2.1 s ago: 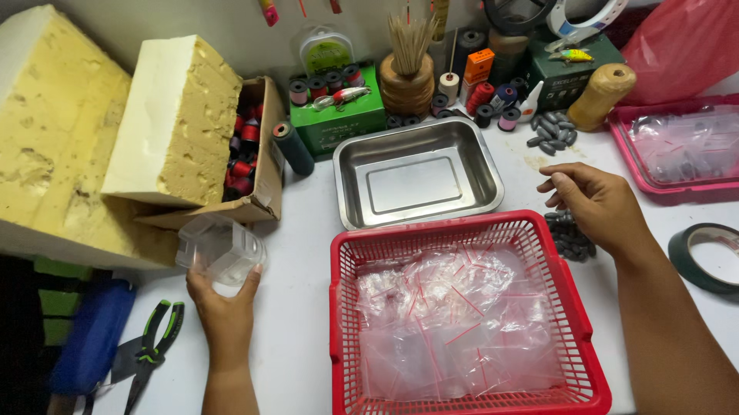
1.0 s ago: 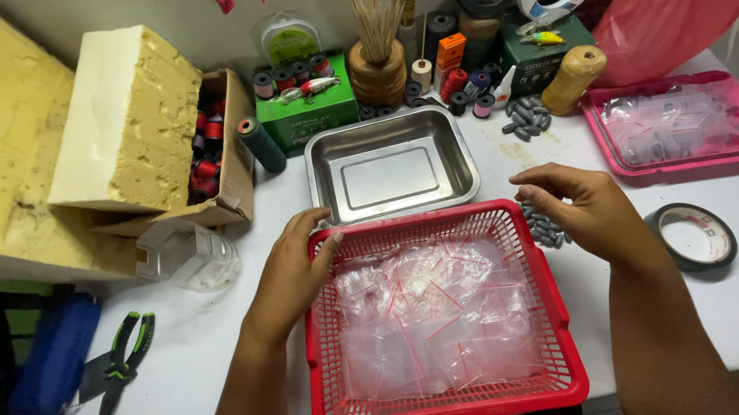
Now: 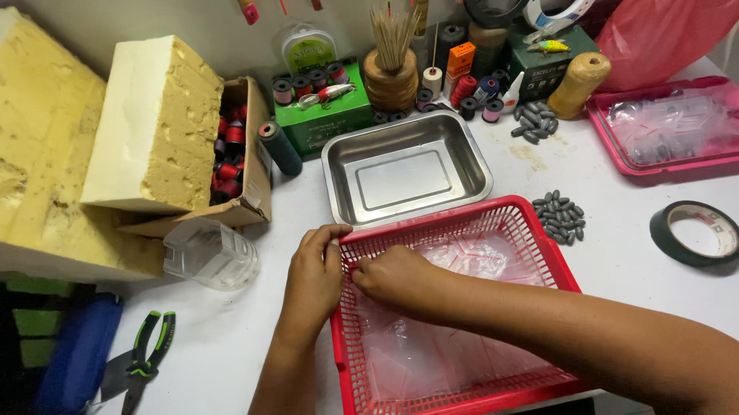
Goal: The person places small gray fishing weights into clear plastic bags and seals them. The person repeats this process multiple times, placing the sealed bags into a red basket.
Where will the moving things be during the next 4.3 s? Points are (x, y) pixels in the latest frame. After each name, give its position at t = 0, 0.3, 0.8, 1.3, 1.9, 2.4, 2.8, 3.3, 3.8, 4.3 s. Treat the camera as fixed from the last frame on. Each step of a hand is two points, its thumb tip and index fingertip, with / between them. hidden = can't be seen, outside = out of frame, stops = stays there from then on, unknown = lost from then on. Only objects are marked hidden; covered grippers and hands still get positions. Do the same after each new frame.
small clear zip bag: hidden hidden (438, 203) (430, 230) (451, 253) (441, 226) (431, 221) (429, 214) (459, 232) (456, 233)
left hand: (330, 245)/(351, 229) (330, 245)/(349, 229) (385, 237)/(377, 215) (412, 226)/(410, 230) (432, 268)/(432, 267) (394, 227)/(396, 231) (372, 207)/(378, 212) (370, 199)/(375, 204) (340, 186)/(340, 180) (334, 191)/(328, 188)
right hand: (378, 276)/(372, 281) (381, 273)/(363, 280) (452, 198)/(433, 202) (449, 229)/(438, 237) (473, 252)/(462, 257) (466, 224)/(456, 230) (449, 215)/(443, 221) (446, 209)/(442, 214) (473, 233)/(456, 231) (466, 235)/(450, 232)

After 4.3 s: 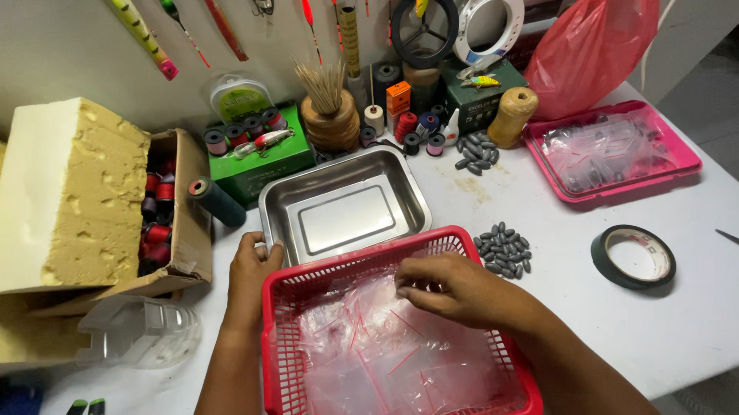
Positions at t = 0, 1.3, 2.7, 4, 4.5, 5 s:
small clear zip bag: (396, 289) (375, 300) (377, 319) (371, 336) (373, 336) (376, 343)
left hand: (276, 245)/(271, 240) (371, 308)/(368, 305) (371, 325)/(368, 332) (385, 353)/(381, 312) (368, 337)/(364, 326) (367, 330)/(364, 339)
right hand: (407, 291)/(390, 288) (390, 306)/(386, 306) (388, 319)/(389, 325) (385, 356)/(370, 360) (389, 354)/(359, 340) (384, 370)/(380, 365)

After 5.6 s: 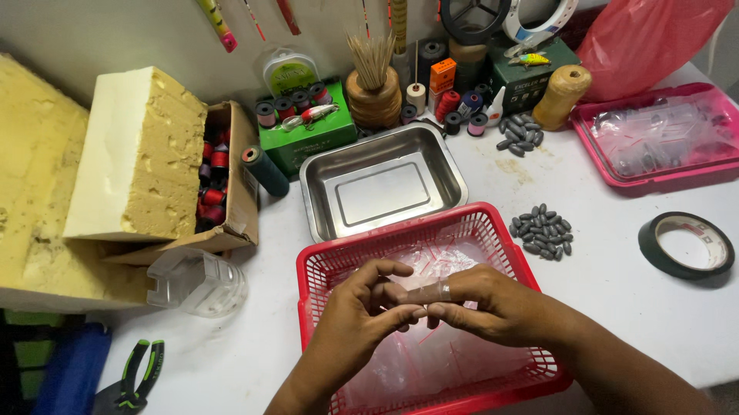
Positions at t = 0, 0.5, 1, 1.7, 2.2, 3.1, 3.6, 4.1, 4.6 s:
small clear zip bag: (425, 294) (418, 293) (413, 296) (417, 306) (397, 297) (364, 279) stops
left hand: (425, 313)/(414, 279) (420, 312)/(412, 277) (430, 310)/(426, 276) (431, 317)/(424, 280) (424, 312)/(405, 269) (389, 292)/(378, 260) (389, 292)/(379, 250) (392, 292)/(376, 261) (393, 292)/(377, 262)
right hand: (433, 314)/(399, 299) (429, 311)/(395, 295) (419, 317)/(420, 324) (420, 329)/(412, 334) (432, 307)/(403, 295) (538, 206)/(532, 199) (519, 236)/(511, 222) (509, 237)/(509, 226) (506, 216)/(514, 212)

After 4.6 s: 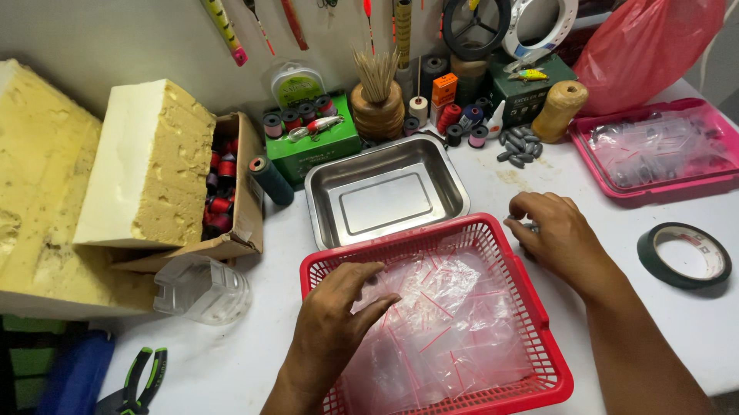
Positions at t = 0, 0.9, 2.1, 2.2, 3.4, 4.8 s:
small clear zip bag: (374, 289) (372, 287) (343, 276) (332, 271) (388, 274) (400, 265)
left hand: (399, 299)/(383, 269) (395, 297)/(379, 264) (368, 286)/(350, 253) (356, 279)/(337, 247) (416, 285)/(409, 243) (390, 255)/(389, 265)
right hand: (508, 225)/(516, 221) (517, 209)/(522, 207) (500, 245)/(493, 219) (506, 245)/(491, 236) (434, 300)/(403, 279) (413, 288)/(379, 270)

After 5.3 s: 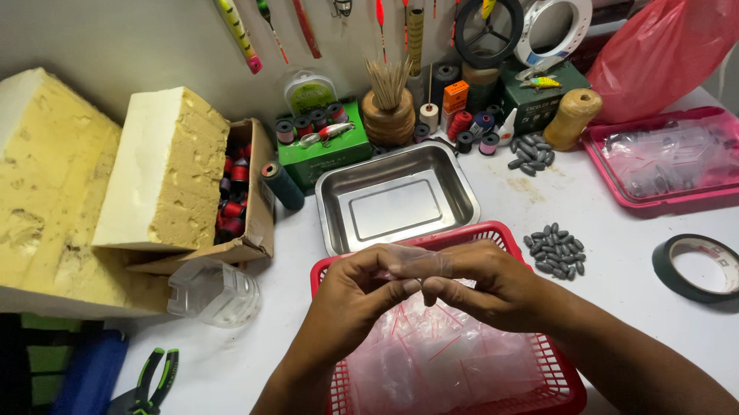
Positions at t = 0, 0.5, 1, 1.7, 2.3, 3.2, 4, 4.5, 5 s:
small clear zip bag: (418, 264) (416, 265) (414, 269) (417, 272) (416, 268) (421, 252) (418, 251) stops
left hand: (421, 284)/(405, 288) (423, 287)/(421, 293) (427, 285)/(435, 266) (401, 262)/(404, 267) (393, 253)/(404, 248) (416, 272)/(402, 271) (401, 259)/(390, 272) (399, 251)/(400, 258) (392, 248)/(394, 256)
right hand: (431, 287)/(397, 269) (433, 290)/(395, 265) (434, 291)/(398, 261) (426, 292)/(397, 283) (425, 292)/(394, 278) (439, 272)/(400, 255) (434, 272)/(397, 251) (435, 264)/(421, 280) (430, 273)/(409, 281)

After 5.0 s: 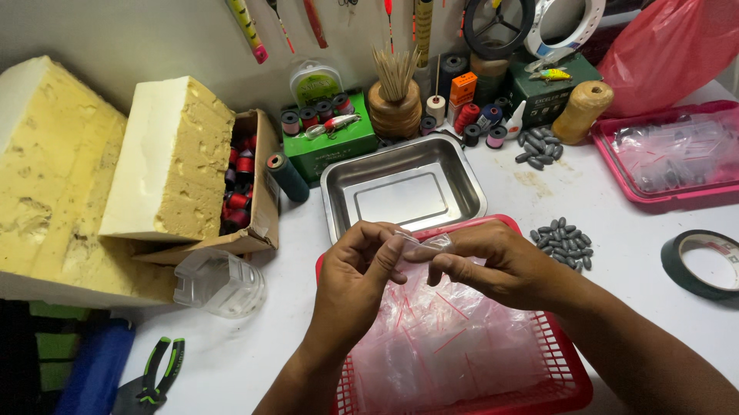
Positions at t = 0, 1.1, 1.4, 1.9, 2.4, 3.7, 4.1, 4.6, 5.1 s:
small clear zip bag: (421, 244) (419, 242) (421, 241) (422, 266) (417, 261) (411, 254) (415, 263) (383, 261) (377, 260)
left hand: (399, 239)/(400, 248) (391, 237)/(391, 243) (400, 239)/(399, 246) (445, 279)/(431, 235) (434, 270)/(426, 236) (435, 270)/(425, 231) (436, 274)/(428, 241) (403, 270)/(398, 245) (396, 270)/(390, 244)
right hand: (437, 264)/(415, 273) (439, 256)/(409, 242) (435, 261)/(406, 241) (428, 278)/(421, 288) (424, 284)/(407, 283) (583, 194)/(573, 189) (562, 204)/(556, 200) (569, 208)/(566, 199) (564, 216)/(557, 204)

